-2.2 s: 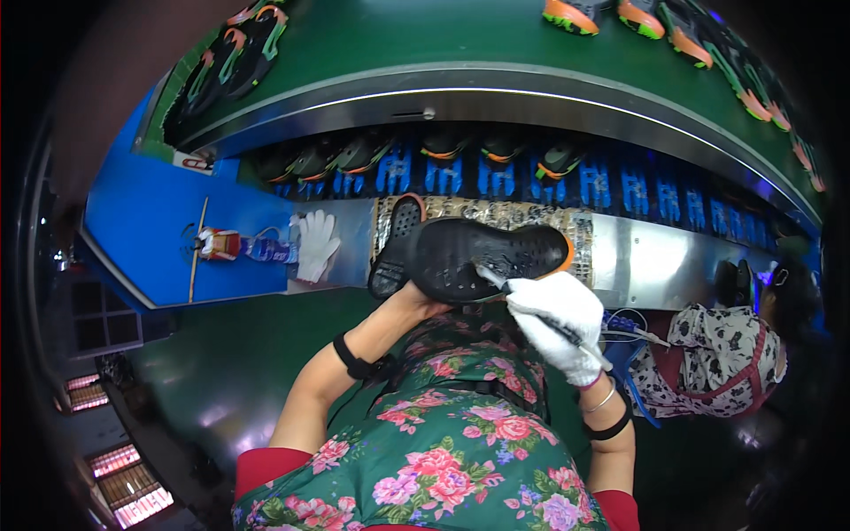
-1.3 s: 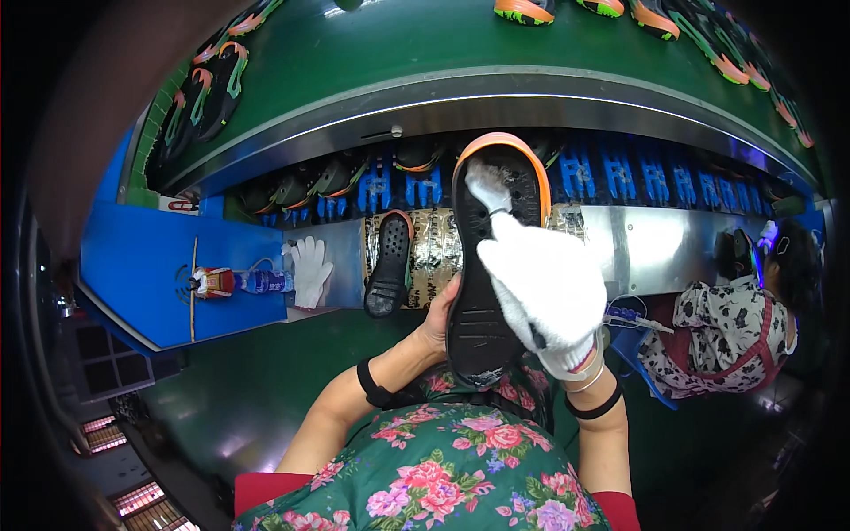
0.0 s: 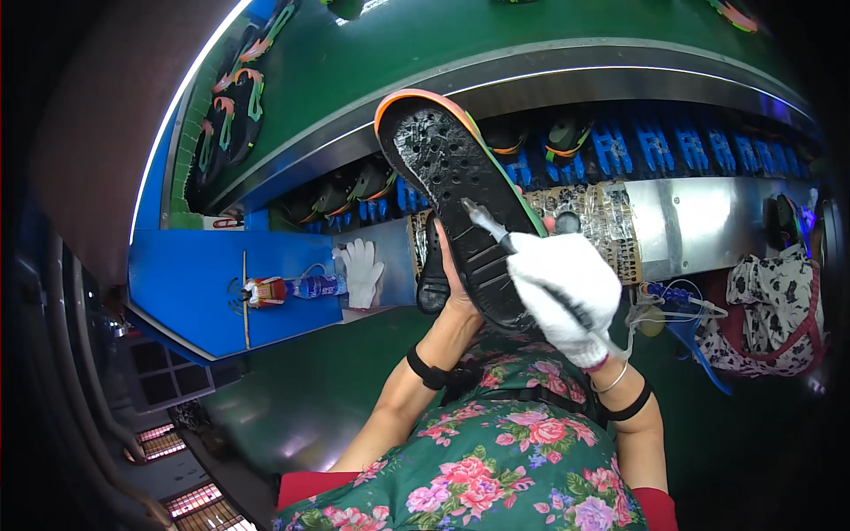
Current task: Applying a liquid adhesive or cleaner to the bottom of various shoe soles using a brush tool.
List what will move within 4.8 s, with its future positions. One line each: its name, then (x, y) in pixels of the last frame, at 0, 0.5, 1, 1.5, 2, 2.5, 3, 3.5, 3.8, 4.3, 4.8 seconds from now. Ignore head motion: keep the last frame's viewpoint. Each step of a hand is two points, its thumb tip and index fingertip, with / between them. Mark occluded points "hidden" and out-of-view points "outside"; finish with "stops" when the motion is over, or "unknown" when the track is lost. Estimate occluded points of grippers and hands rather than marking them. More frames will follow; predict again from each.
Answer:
glue brush with black handle and tube: (518, 252) (502, 314) (527, 301) (512, 343) (506, 344) (516, 323) (533, 268) (557, 272) (584, 273) (617, 268) (584, 231)
black shoe sole with orange and green rim: (465, 212) (452, 195) (459, 195) (469, 199) (511, 200) (499, 205) (441, 226) hidden hidden hidden hidden
black shoe sole with orange and green rim: hidden hidden hidden hidden hidden hidden hidden hidden hidden (414, 142) (505, 223)
left hand: (430, 217)/(505, 185) (412, 202)/(493, 166) (399, 213)/(495, 176) (408, 200)/(500, 181) (447, 199)/(502, 198) (435, 207)/(493, 204) (379, 260)/(465, 229) (238, 158)/(278, 120) (458, 51)/(418, 26) (394, 192)/(376, 180) (491, 253)/(525, 239)
right hand: (519, 280)/(514, 262) (494, 334)/(479, 324) (517, 311)/(512, 295) (498, 354)/(484, 340) (507, 368)/(488, 357) (507, 336)/(504, 323) (530, 279)/(529, 269) (545, 278)/(543, 261) (572, 277)/(572, 260) (612, 271)/(610, 252) (579, 249)/(581, 210)

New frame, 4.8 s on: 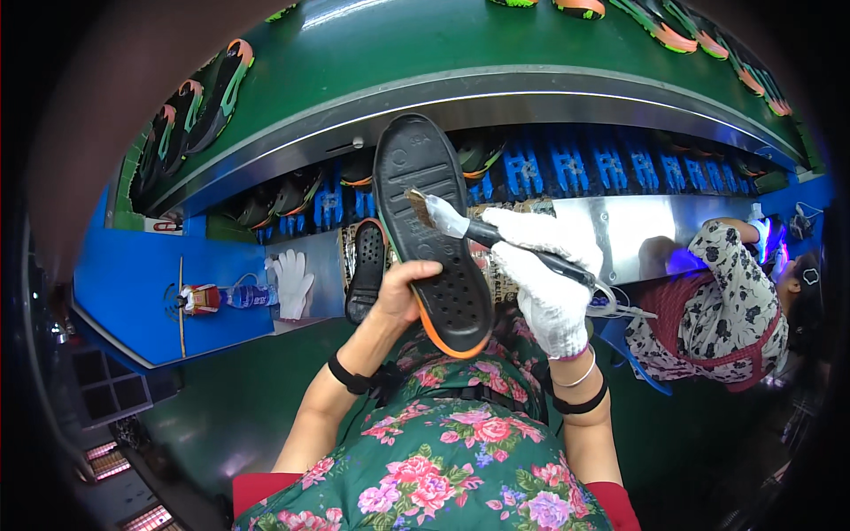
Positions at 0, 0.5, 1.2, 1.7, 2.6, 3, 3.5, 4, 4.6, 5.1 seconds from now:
glue brush with black handle and tube: (505, 243) (496, 214) (471, 241) (459, 292) (456, 317) (453, 326) (470, 316) (473, 320) (458, 328) (485, 324)
black shoe sole with orange and green rim: (432, 236) (462, 253) (442, 248) (436, 243) (415, 221) (399, 212) (385, 209) (379, 204) (390, 198) (398, 198)
left hand: (418, 264)/(451, 251) (404, 248)/(473, 229) (379, 245)/(454, 224) (376, 250)/(464, 235) (353, 228)/(459, 251) (334, 224)/(443, 234) (331, 223)/(430, 227) (362, 226)/(427, 223) (349, 223)/(437, 213) (366, 214)/(445, 220)
right hand: (499, 259)/(502, 224) (482, 228)/(479, 214) (472, 273)/(468, 246) (457, 315)/(450, 282) (452, 336)/(433, 322) (452, 340)/(440, 329) (458, 328)/(458, 320) (460, 328)/(461, 317) (450, 348)/(442, 328) (478, 329)/(478, 316)

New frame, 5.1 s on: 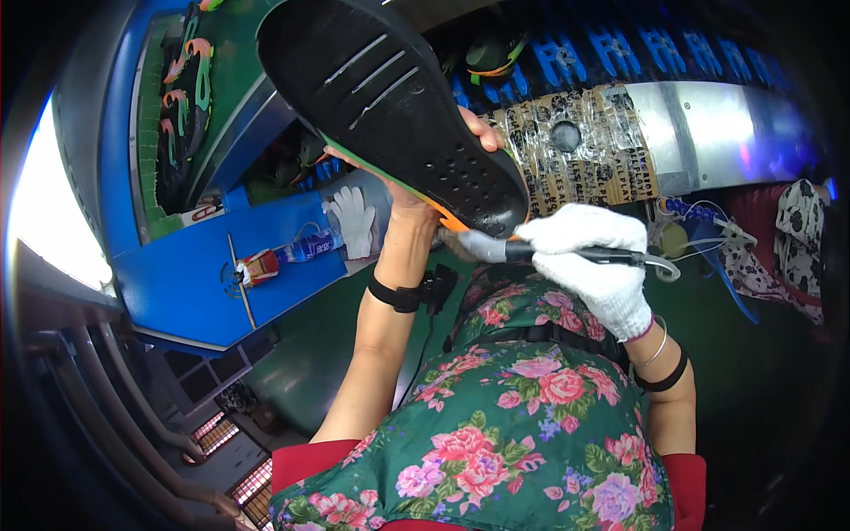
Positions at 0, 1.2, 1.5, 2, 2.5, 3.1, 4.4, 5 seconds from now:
glue brush with black handle and tube: (542, 251) (546, 267) (576, 166) (577, 206) (524, 144) (526, 149) (532, 219) (539, 251)
black shoe sole with orange and green rim: (396, 113) (494, 146) (501, 154) (495, 160) (524, 159) (489, 140) (411, 110) (453, 114)
left hand: (361, 144)/(466, 124) (420, 94)/(517, 123) (475, 148)/(516, 142) (419, 169)/(508, 149) (460, 180)/(537, 165) (434, 164)/(507, 138) (358, 137)/(454, 63) (360, 135)/(494, 82)
right hand: (534, 258)/(531, 242) (524, 284)/(514, 276) (561, 173)/(549, 158) (556, 214)/(552, 195) (520, 194)/(473, 150) (530, 189)/(511, 150) (515, 242)/(510, 227) (518, 266)/(507, 253)

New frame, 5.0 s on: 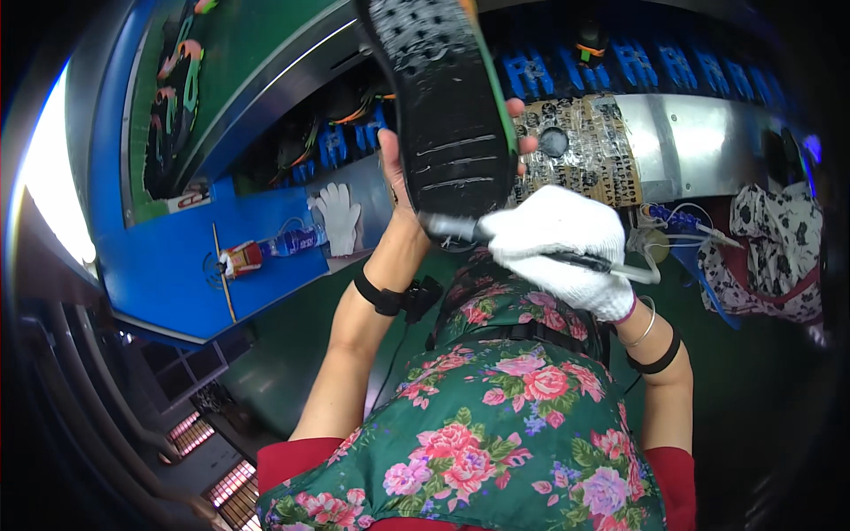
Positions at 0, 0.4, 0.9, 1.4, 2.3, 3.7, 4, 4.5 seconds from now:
glue brush with black handle and tube: (525, 246) (520, 239) (503, 268) (573, 105) (419, 191) (582, 163) (594, 170) (576, 136)
black shoe sole with orange and green rim: (448, 113) (475, 117) (486, 106) (492, 137) (554, 95) hidden hidden hidden
left hand: (356, 128)/(488, 85) (395, 117)/(510, 104) (410, 104)/(508, 98) (441, 124)/(515, 121) (473, 117)/(504, 107) outside outside (365, 133)/(373, 103)
right hand: (505, 260)/(495, 246) (513, 261)/(497, 243) (501, 285)/(490, 276) (557, 111)/(551, 89) (437, 184)/(425, 161) (604, 168)/(594, 150) (604, 171)/(595, 152) (595, 140)/(573, 116)

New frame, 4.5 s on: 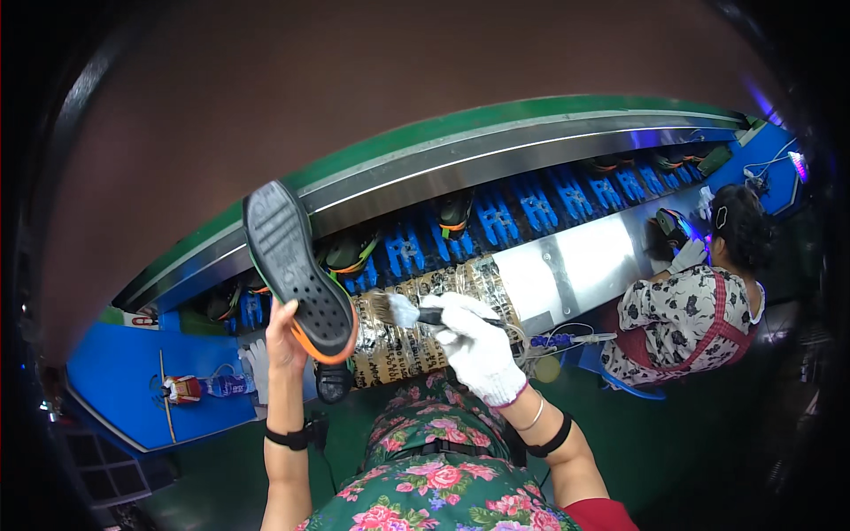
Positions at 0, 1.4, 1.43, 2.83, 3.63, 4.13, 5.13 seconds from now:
glue brush with black handle and tube: (436, 315) (366, 330) (364, 333) (372, 358) (412, 360) (405, 376) (418, 376)
black shoe sole with orange and green rim: (299, 272) (388, 315) (384, 313) (373, 316) (359, 309) (347, 292) (328, 279)
left hand: (290, 309)/(296, 283) (337, 335)/(398, 306) (337, 336)/(398, 307) (373, 334)/(424, 326) (327, 313)/(397, 313) (287, 305)/(383, 295) (272, 307)/(368, 280)
right hand: (449, 315)/(434, 299) (381, 341)/(368, 325) (379, 345)/(366, 329) (379, 371)/(360, 355) (407, 375)/(397, 359) (406, 384)/(398, 374) (415, 388)/(407, 376)

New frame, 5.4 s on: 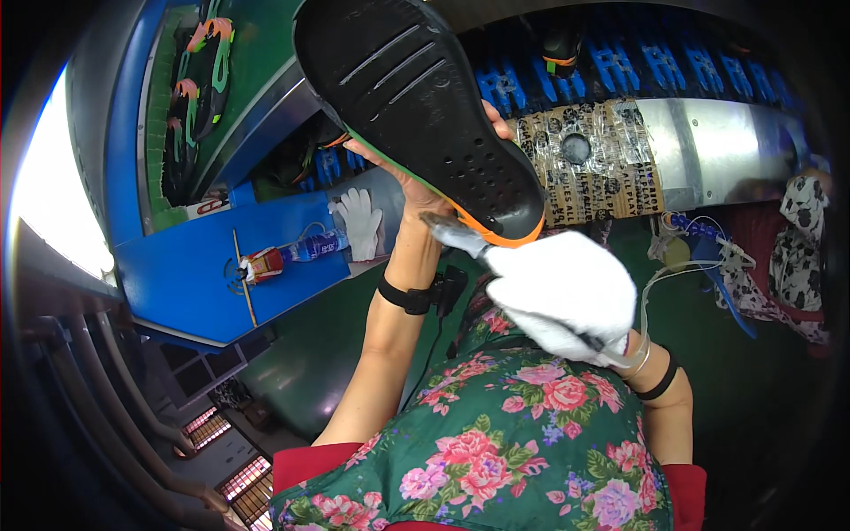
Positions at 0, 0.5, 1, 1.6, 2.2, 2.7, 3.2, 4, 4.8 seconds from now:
glue brush with black handle and tube: (511, 275) (557, 254) (550, 255) (543, 267) (587, 188) (578, 225) (556, 161) (538, 177) (517, 221)
black shoe sole with orange and green rim: (418, 117) (422, 114) (454, 115) (511, 135) (524, 167) (508, 175) (519, 157) (490, 148) (455, 106)
left hand: (332, 161)/(467, 98) (337, 159)/(473, 94) (344, 135)/(494, 102) (404, 101)/(535, 110) (486, 145)/(529, 145) (422, 182)/(505, 159) (450, 169)/(542, 147) (445, 169)/(534, 141) (407, 123)/(516, 76)
right hand: (510, 305)/(488, 289) (553, 261)/(554, 247) (542, 271)/(535, 260) (533, 292)/(512, 278) (576, 198)/(572, 180) (566, 231)/(560, 216) (560, 196)/(535, 163) (535, 217)/(518, 173) (512, 245)/(483, 228)

